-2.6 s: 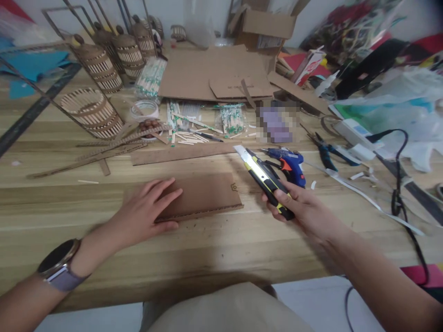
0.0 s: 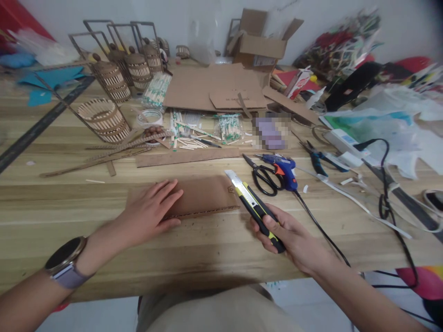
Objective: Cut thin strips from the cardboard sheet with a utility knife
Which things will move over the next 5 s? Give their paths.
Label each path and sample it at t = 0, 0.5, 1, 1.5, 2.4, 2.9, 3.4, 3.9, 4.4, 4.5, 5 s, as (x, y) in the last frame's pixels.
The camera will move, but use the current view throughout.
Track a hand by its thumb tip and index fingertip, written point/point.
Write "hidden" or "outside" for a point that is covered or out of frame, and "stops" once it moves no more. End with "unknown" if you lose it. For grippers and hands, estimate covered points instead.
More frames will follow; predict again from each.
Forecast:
yellow and black utility knife: (256, 211) (241, 208) (216, 215) (208, 215) (211, 224) (209, 216) (204, 217) (206, 213) (228, 200) (251, 196) (256, 202)
left hand: (179, 220)/(181, 193) (197, 220)/(201, 202) (218, 212)/(232, 208) (205, 210)/(220, 200) (212, 230)/(227, 221) (211, 210)/(217, 198) (214, 216)/(213, 215) (211, 212)/(212, 216) (217, 212)/(215, 199) (212, 216)/(212, 206) (200, 206)/(206, 197)
right hand: (260, 216)/(255, 223) (246, 211)/(240, 220) (218, 207)/(217, 231) (218, 220)/(204, 223) (220, 225)/(202, 215) (212, 217)/(206, 224) (209, 232)/(197, 217) (209, 226)/(200, 224) (230, 216)/(234, 194) (245, 211)/(246, 190) (263, 210)/(255, 194)

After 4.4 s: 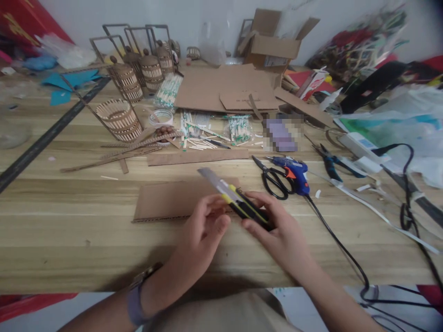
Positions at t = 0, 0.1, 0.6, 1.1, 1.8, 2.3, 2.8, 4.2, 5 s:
yellow and black utility knife: (239, 202) (261, 199) (266, 205) (262, 203) (255, 200) (253, 190) (253, 192) (252, 190) (248, 192)
small rectangular cardboard sheet: (188, 199) (188, 199) (191, 197) (184, 191) (181, 189) (182, 191) (184, 192) (185, 199) (183, 198)
left hand: (228, 213)/(226, 200) (222, 217)/(221, 207) (208, 206)/(214, 198) (209, 207)/(211, 182) (206, 198)/(206, 177) (206, 204)/(219, 190) (205, 201)/(219, 191) (209, 205)/(218, 188) (205, 202)/(216, 189)
right hand: (240, 218)/(244, 195) (256, 213)/(257, 193) (273, 214)/(265, 197) (269, 211)/(260, 193) (263, 210)/(254, 193) (259, 199)/(252, 183) (261, 202)/(254, 187) (255, 195)/(250, 180) (252, 199)/(247, 185)

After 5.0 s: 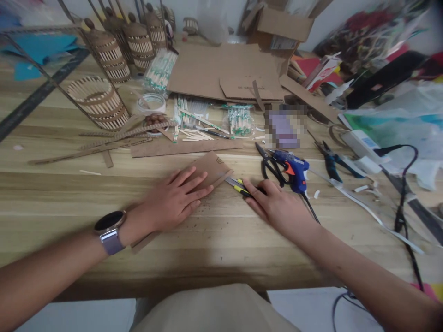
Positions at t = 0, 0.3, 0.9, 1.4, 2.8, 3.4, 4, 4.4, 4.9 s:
yellow and black utility knife: (246, 191) (245, 197) (242, 198) (243, 203) (229, 216) (223, 219) (232, 212) (224, 219) (217, 226)
left hand: (200, 201)/(213, 188) (200, 201)/(213, 187) (199, 204)/(217, 186) (195, 207)/(228, 180) (189, 214)/(220, 187) (186, 215)/(210, 195) (184, 226)/(214, 190) (183, 225)/(213, 190) (183, 224)/(212, 195)
right hand: (250, 199)/(245, 183) (245, 203)/(242, 186) (242, 207)/(239, 188) (243, 209)/(239, 190) (232, 223)/(229, 205) (224, 228)/(221, 207) (235, 221)/(229, 201) (226, 231)/(224, 209) (222, 238)/(218, 215)

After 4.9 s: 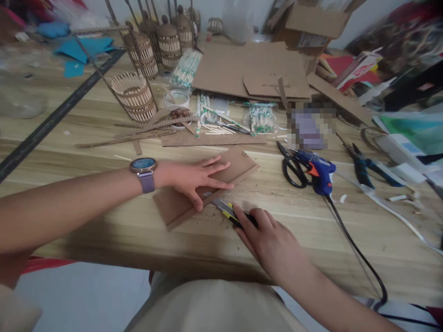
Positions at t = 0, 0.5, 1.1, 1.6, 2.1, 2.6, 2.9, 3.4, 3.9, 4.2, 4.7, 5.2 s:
yellow and black utility knife: (235, 219) (232, 226) (223, 232) (207, 235) (191, 244) (243, 234) (257, 228) stops
small rectangular cardboard sheet: (204, 186) (204, 186) (204, 186) (204, 186) (204, 186) (204, 186) (205, 185) (214, 149) stops
thin cardboard strip: hidden hidden hidden hidden (215, 195) (215, 195) (215, 195) (240, 170) (242, 130) (226, 137) (212, 140) (211, 148)
left hand: (201, 213)/(230, 189) (202, 213)/(229, 189) (213, 200)/(231, 190) (213, 200)/(231, 190) (212, 201)/(231, 190) (214, 205)/(222, 177) (202, 208)/(202, 199) (211, 174)/(224, 153) (245, 197)/(240, 203) (239, 185)/(234, 190) (238, 182)/(229, 185) (238, 184)/(230, 188)
right hand: (241, 229)/(236, 208) (237, 232)/(233, 212) (230, 236)/(224, 217) (217, 242)/(209, 225) (203, 252)/(194, 233) (252, 245)/(238, 224) (251, 198)/(242, 184) (265, 180)/(265, 181) (241, 163)/(239, 170) (238, 179)/(236, 178) (236, 192)/(226, 189) (234, 195)/(228, 191)

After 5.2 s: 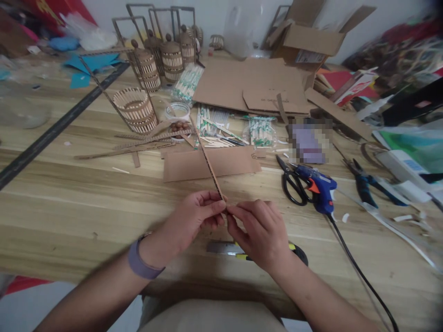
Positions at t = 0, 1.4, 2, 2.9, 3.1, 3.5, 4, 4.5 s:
thin cardboard strip: (208, 163) (199, 161) (198, 163) (214, 169) (219, 174) (216, 178) (228, 176) (235, 176)
left hand: (235, 205)/(227, 206) (229, 203)/(222, 207) (226, 203)/(215, 207) (230, 205)/(220, 208) (233, 214)/(228, 211) (226, 218)/(229, 222) (223, 221)/(223, 229) (227, 219)/(225, 222)
right hand: (231, 213)/(225, 209) (238, 215)/(236, 225) (232, 220)/(229, 223) (233, 217)/(225, 218) (239, 213)/(233, 215) (239, 217)/(228, 216) (239, 218)/(234, 223) (240, 211)/(237, 216)

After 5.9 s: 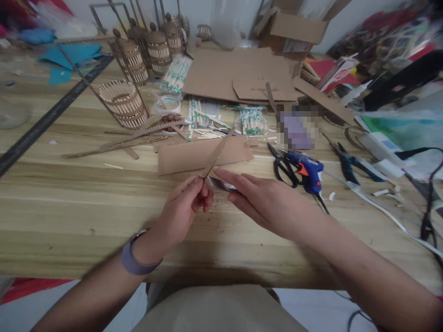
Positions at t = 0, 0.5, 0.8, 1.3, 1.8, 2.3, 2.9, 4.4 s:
yellow and black utility knife: (228, 187) (222, 186) (220, 185) (221, 188) (230, 192) (232, 196) (233, 202) (245, 224)
left hand: (207, 177)/(202, 196) (202, 176)/(195, 197) (201, 176)/(192, 197) (200, 179)/(199, 201) (203, 185)/(205, 205) (206, 187)/(210, 204) (213, 194)/(208, 212) (212, 189)/(216, 202)
right hand: (230, 196)/(212, 172) (229, 192)/(205, 174) (229, 192)/(203, 174) (229, 192)/(203, 176) (229, 197)/(201, 181) (231, 197)/(206, 179) (240, 206)/(211, 186) (232, 222)/(225, 200)

